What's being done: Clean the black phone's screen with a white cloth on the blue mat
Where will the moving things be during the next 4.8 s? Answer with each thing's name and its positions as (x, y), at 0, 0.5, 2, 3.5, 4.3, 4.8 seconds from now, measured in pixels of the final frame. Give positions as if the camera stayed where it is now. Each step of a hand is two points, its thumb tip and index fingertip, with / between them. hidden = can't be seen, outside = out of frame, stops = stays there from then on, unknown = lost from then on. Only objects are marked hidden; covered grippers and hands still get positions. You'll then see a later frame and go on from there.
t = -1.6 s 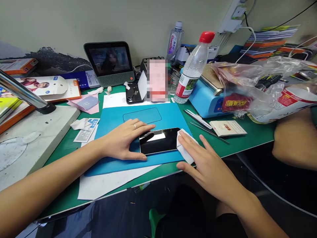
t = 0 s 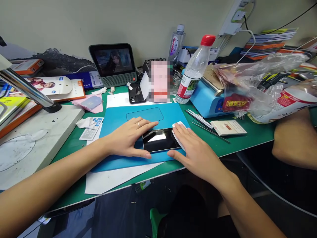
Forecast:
white cloth: (178, 130) (147, 136) (159, 149) (184, 149) (167, 131) (151, 138)
left hand: (153, 158)/(161, 124) (151, 153)/(159, 122) (154, 154)/(158, 131) (152, 162)/(159, 130) (150, 164)/(159, 120) (150, 160)/(161, 122)
right hand: (167, 152)/(171, 128) (128, 188)/(138, 142) (149, 187)/(151, 150) (175, 173)/(174, 144) (153, 162)/(159, 132) (133, 189)/(141, 144)

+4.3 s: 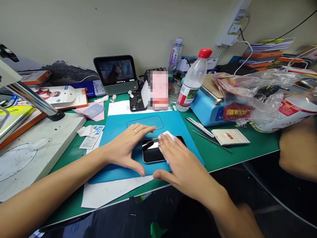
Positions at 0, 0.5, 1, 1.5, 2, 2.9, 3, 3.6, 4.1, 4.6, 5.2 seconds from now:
white cloth: (166, 141) (150, 148) (184, 160) (176, 144) (151, 139) (182, 159) (182, 147) (147, 151) (180, 136) (175, 124) hidden
left hand: (148, 176)/(158, 129) (148, 173)/(160, 132) (150, 174)/(160, 136) (151, 170)/(160, 130) (148, 162)/(159, 130) (151, 167)/(161, 134) (152, 167)/(161, 131) (146, 143)/(157, 124) (141, 131)/(139, 116) (142, 132)/(137, 112) (142, 131)/(135, 106)
right hand: (151, 174)/(158, 141) (130, 204)/(139, 154) (176, 187)/(176, 153) (158, 172)/(165, 141) (123, 186)/(142, 141) (177, 186)/(176, 148) (174, 184)/(174, 141) (131, 208)/(138, 154) (184, 138)/(175, 135) (167, 128)/(164, 116) (152, 132)/(146, 103)

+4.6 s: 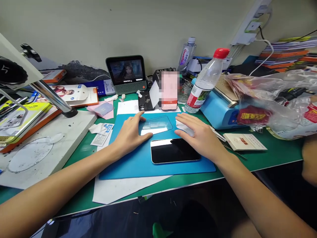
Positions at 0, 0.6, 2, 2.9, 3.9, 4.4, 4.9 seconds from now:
clear glass screen protector: (156, 125) (156, 125) (174, 148) stops
left hand: (151, 132)/(146, 112) (152, 132)/(146, 106) (159, 168)/(158, 141) (159, 166)/(157, 142) stops
right hand: (176, 130)/(173, 117) (162, 133)/(157, 104) (196, 158)/(186, 131) (195, 160)/(186, 134) stops

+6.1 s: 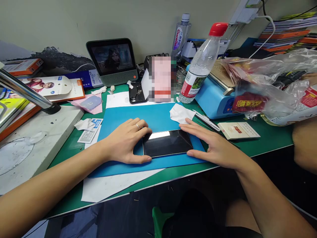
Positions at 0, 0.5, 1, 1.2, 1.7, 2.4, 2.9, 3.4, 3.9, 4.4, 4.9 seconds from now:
white cloth: (181, 114) (181, 114) (181, 114) (181, 114) (178, 115) (183, 133) (177, 137) (142, 143) (167, 136) (144, 140) (163, 134)
left hand: (152, 159)/(151, 134) (152, 159)/(152, 135) (151, 160)/(150, 134) (150, 158)/(148, 136) (151, 158)/(148, 138) (150, 157)/(147, 139) (150, 157)/(147, 138) (150, 155)/(143, 142) (150, 158)/(148, 137) (151, 157)/(143, 141) (150, 158)/(147, 136)
right hand: (187, 151)/(179, 127) (188, 151)/(180, 127) (188, 151)/(179, 126) (188, 151)/(180, 127) (181, 117)/(177, 115) (194, 131)/(189, 135) (183, 138)/(180, 143) (147, 142)/(144, 148) (172, 137)/(169, 142) (151, 137)/(147, 143) (169, 134)/(167, 140)

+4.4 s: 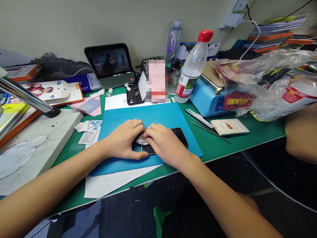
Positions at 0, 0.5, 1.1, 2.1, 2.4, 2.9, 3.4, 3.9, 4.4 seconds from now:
white cloth: (142, 139) (160, 132) (171, 131) (151, 129) (143, 136) (142, 132) (142, 133) (159, 130) (148, 138)
left hand: (149, 154)/(141, 139) (149, 154)/(145, 135) (149, 155)/(151, 125) (149, 154)/(154, 117) (148, 154)/(152, 113) (148, 155)/(153, 114) (149, 154)/(153, 114) (148, 156)/(153, 116) (148, 158)/(153, 117)
right hand: (148, 136)/(145, 141) (165, 132)/(164, 137) (177, 130)/(175, 136) (156, 131)/(153, 135) (150, 133)/(147, 138) (148, 131)/(145, 136) (148, 132)/(145, 139) (166, 128)/(163, 131) (139, 152)/(142, 139)

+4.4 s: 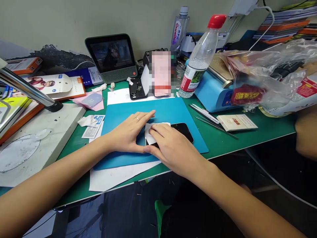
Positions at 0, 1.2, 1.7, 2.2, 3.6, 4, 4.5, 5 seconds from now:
white cloth: (153, 132) (156, 132) (174, 139) (157, 144) (154, 133) (181, 126) (182, 140) (154, 129)
left hand: (153, 153)/(159, 111) (153, 149)/(159, 108) (153, 157)/(161, 112) (154, 158)/(161, 114) (154, 156)/(163, 120) (154, 154)/(161, 121) (154, 155)/(163, 119) (150, 148)/(160, 113)
right hand: (144, 146)/(146, 134) (146, 143)/(152, 134) (169, 155)/(167, 142) (149, 167)/(150, 148) (134, 175)/(146, 131) (169, 161)/(175, 126) (165, 191)/(175, 139) (128, 170)/(142, 129)

